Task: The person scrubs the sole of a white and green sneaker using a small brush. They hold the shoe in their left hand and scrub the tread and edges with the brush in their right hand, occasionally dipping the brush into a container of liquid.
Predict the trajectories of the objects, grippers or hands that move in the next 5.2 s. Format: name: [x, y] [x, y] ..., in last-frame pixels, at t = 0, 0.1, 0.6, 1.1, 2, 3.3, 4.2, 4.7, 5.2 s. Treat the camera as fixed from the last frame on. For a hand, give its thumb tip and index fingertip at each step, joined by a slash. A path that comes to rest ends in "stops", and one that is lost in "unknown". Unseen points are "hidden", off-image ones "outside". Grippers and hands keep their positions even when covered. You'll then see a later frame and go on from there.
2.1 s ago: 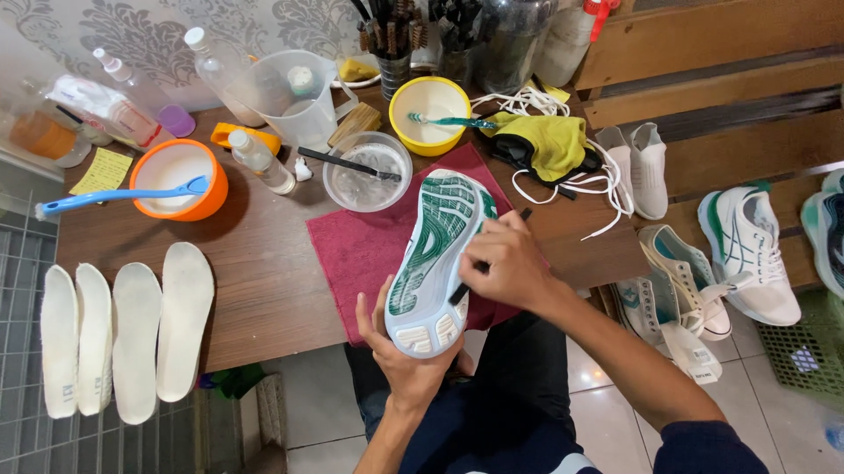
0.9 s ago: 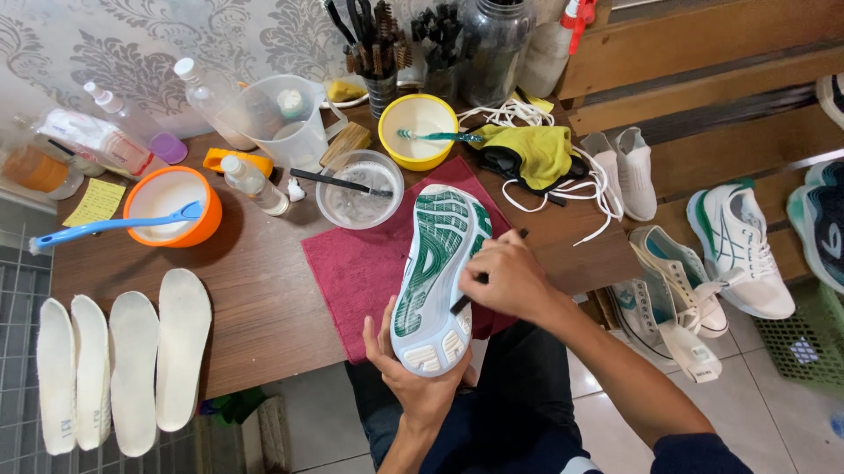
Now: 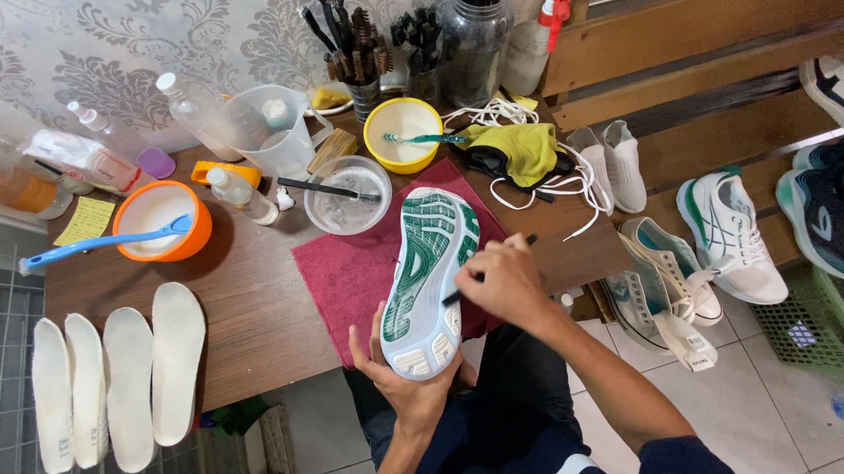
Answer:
white and green sneaker: [429, 280] [428, 282] [421, 275] [422, 271] [424, 269] [415, 268] stops
small black scrubbing brush: [488, 270] [511, 248] [495, 260] [506, 246] [481, 224] [453, 255] [472, 240] [460, 246] [501, 191]
left hand: [461, 344]/[354, 326] [461, 345]/[353, 325] [450, 334]/[343, 311] [443, 332]/[339, 301] [450, 334]/[357, 304] [448, 332]/[349, 299] [448, 333]/[354, 303] [446, 334]/[353, 306] [440, 336]/[346, 302]
right hand: [459, 269]/[474, 295] [485, 235]/[492, 260] [466, 259]/[481, 285] [480, 235]/[491, 259] [461, 217]/[472, 234] [426, 254]/[436, 273] [446, 236]/[455, 254] [436, 247]/[447, 266] [465, 177]/[492, 204]

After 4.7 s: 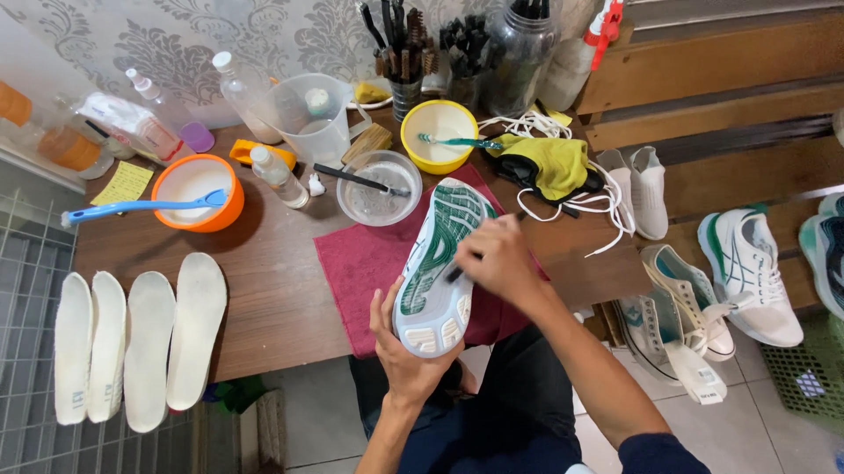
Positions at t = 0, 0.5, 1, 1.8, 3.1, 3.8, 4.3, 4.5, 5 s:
white and green sneaker: [442, 267] [438, 267] [429, 268] [429, 257] [451, 255] [457, 261] stops
small black scrubbing brush: [484, 248] [530, 198] [408, 183] [449, 227] [502, 286] [503, 267] [522, 242] [501, 267] [514, 248]
left hand: [464, 331]/[378, 292] [458, 331]/[372, 288] [452, 330]/[369, 289] [446, 314]/[389, 258] [459, 318]/[405, 265] [472, 323]/[420, 273] [478, 327]/[428, 277] stops
right hand: [461, 245]/[469, 265] [497, 181]/[520, 210] [400, 195]/[388, 187] [441, 227]/[428, 221] [489, 286]/[479, 280] [474, 268]/[493, 280] [503, 235]/[517, 249] [477, 269]/[494, 280] [487, 246]/[501, 260]

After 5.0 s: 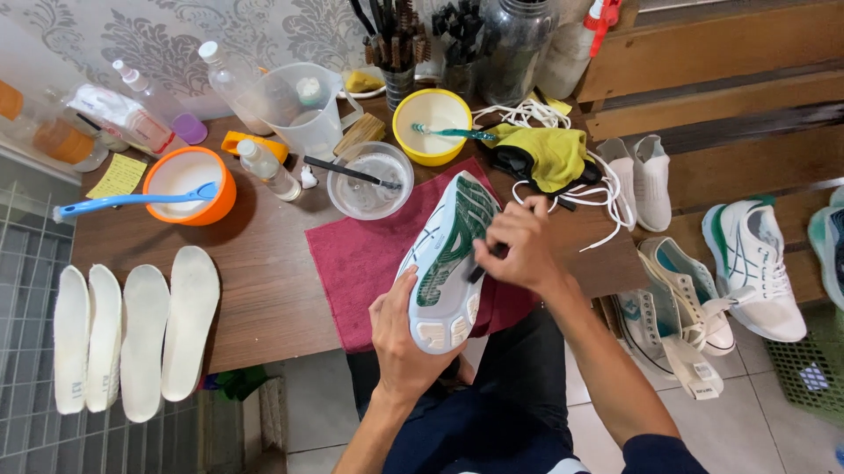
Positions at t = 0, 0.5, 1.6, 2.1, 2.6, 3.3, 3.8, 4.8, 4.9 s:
small black scrubbing brush: [505, 242] [507, 235] [483, 254] [507, 234] [471, 278] [486, 245] [490, 252] [483, 257] [504, 229]
right hand: [476, 240]/[492, 254] [485, 226]/[490, 245] [461, 243]/[471, 266] [485, 226]/[493, 250] [449, 267]/[460, 283] [465, 230]/[473, 252] [456, 242]/[477, 267] [447, 245]/[473, 269] [474, 213]/[494, 241]

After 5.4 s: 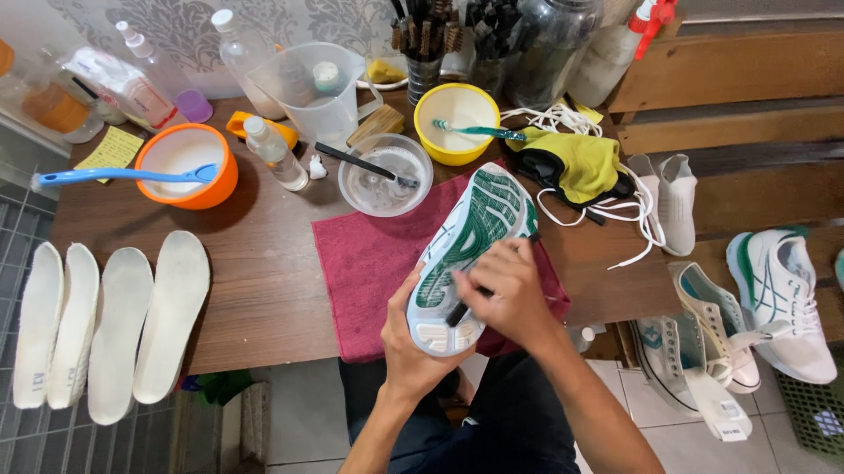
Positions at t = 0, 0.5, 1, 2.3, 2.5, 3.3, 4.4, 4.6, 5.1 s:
white and green sneaker: [464, 258] [465, 260] [469, 263] [468, 263] [471, 265] [480, 264] [476, 254] [475, 249] [469, 242]
small black scrubbing brush: [489, 282] [513, 254] [522, 248] [544, 244] [538, 242] [524, 250] [523, 253] [479, 290] [533, 237]
left hand: [475, 330]/[416, 276] [476, 333]/[415, 275] [479, 336]/[418, 277] [477, 335]/[418, 276] [481, 338]/[420, 277] [481, 333]/[426, 274] [481, 330]/[424, 267] [482, 329]/[421, 264] [477, 322]/[417, 257]
right hand: [452, 272]/[477, 294] [478, 239]/[489, 264] [493, 230]/[506, 258] [501, 226]/[516, 245] [508, 228]/[513, 247] [498, 239]/[502, 260] [493, 237]/[500, 263] [444, 272]/[461, 300] [506, 215]/[513, 240]

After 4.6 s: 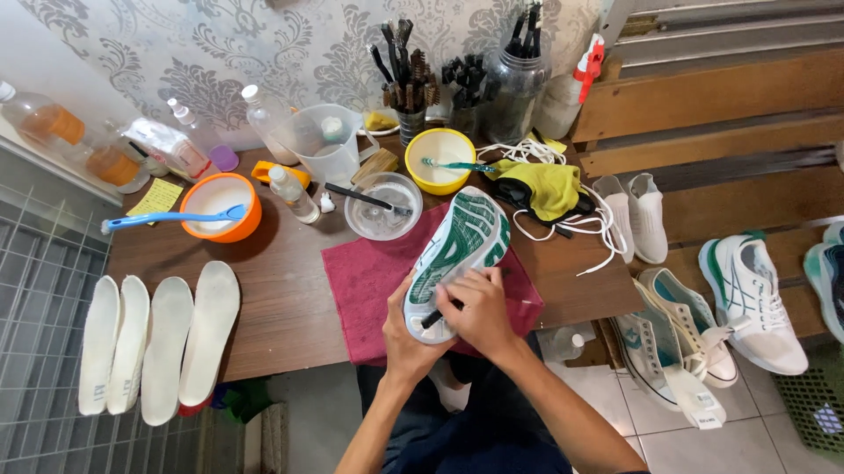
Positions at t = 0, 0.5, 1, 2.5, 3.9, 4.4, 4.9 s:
white and green sneaker: [455, 263] [450, 257] [447, 251] [444, 243] [433, 258] [432, 263] [428, 264]
small black scrubbing brush: [463, 298] [506, 252] [485, 269] [459, 240] [490, 232] [408, 199] [400, 186]
left hand: [465, 329]/[412, 277] [459, 322]/[408, 271] [453, 314]/[406, 263] [451, 300]/[413, 237] [445, 316]/[391, 266] [446, 322]/[387, 270] [451, 316]/[387, 264]
right hand: [433, 284]/[448, 307] [482, 235]/[490, 255] [450, 260]/[466, 281] [423, 229]/[449, 255] [461, 212]/[475, 240] [399, 201]/[395, 205] [386, 183]/[387, 178]

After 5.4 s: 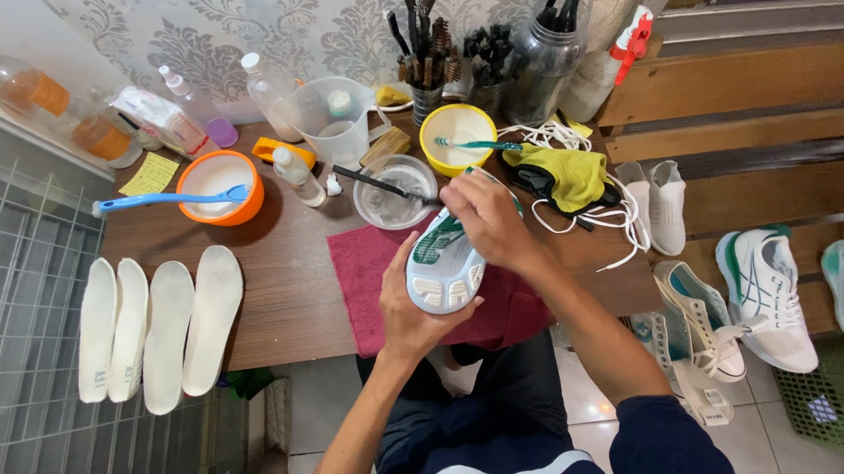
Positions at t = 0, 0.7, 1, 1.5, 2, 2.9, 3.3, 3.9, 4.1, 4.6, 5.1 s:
white and green sneaker: [452, 248] [467, 251] [466, 257] [469, 261] [466, 260] [462, 260] stops
small black scrubbing brush: [475, 208] [502, 253] [515, 241] [516, 252] [507, 249] [497, 250] [499, 254] [500, 247] [505, 241] [496, 263] [490, 259]
left hand: [477, 300]/[412, 236] [488, 312]/[456, 232] [502, 319]/[475, 247] [500, 323]/[477, 245] [499, 320]/[471, 246] [491, 315]/[457, 241] [485, 316]/[445, 239] stops
right hand: [445, 187]/[455, 213] [469, 242]/[496, 264] [472, 238]/[497, 262] [468, 264]/[498, 277] [464, 258]/[489, 274] [455, 255]/[486, 270] [463, 250]/[493, 270] [457, 249]/[487, 266] [460, 241]/[490, 259] [451, 266]/[483, 284] [448, 269]/[483, 284]

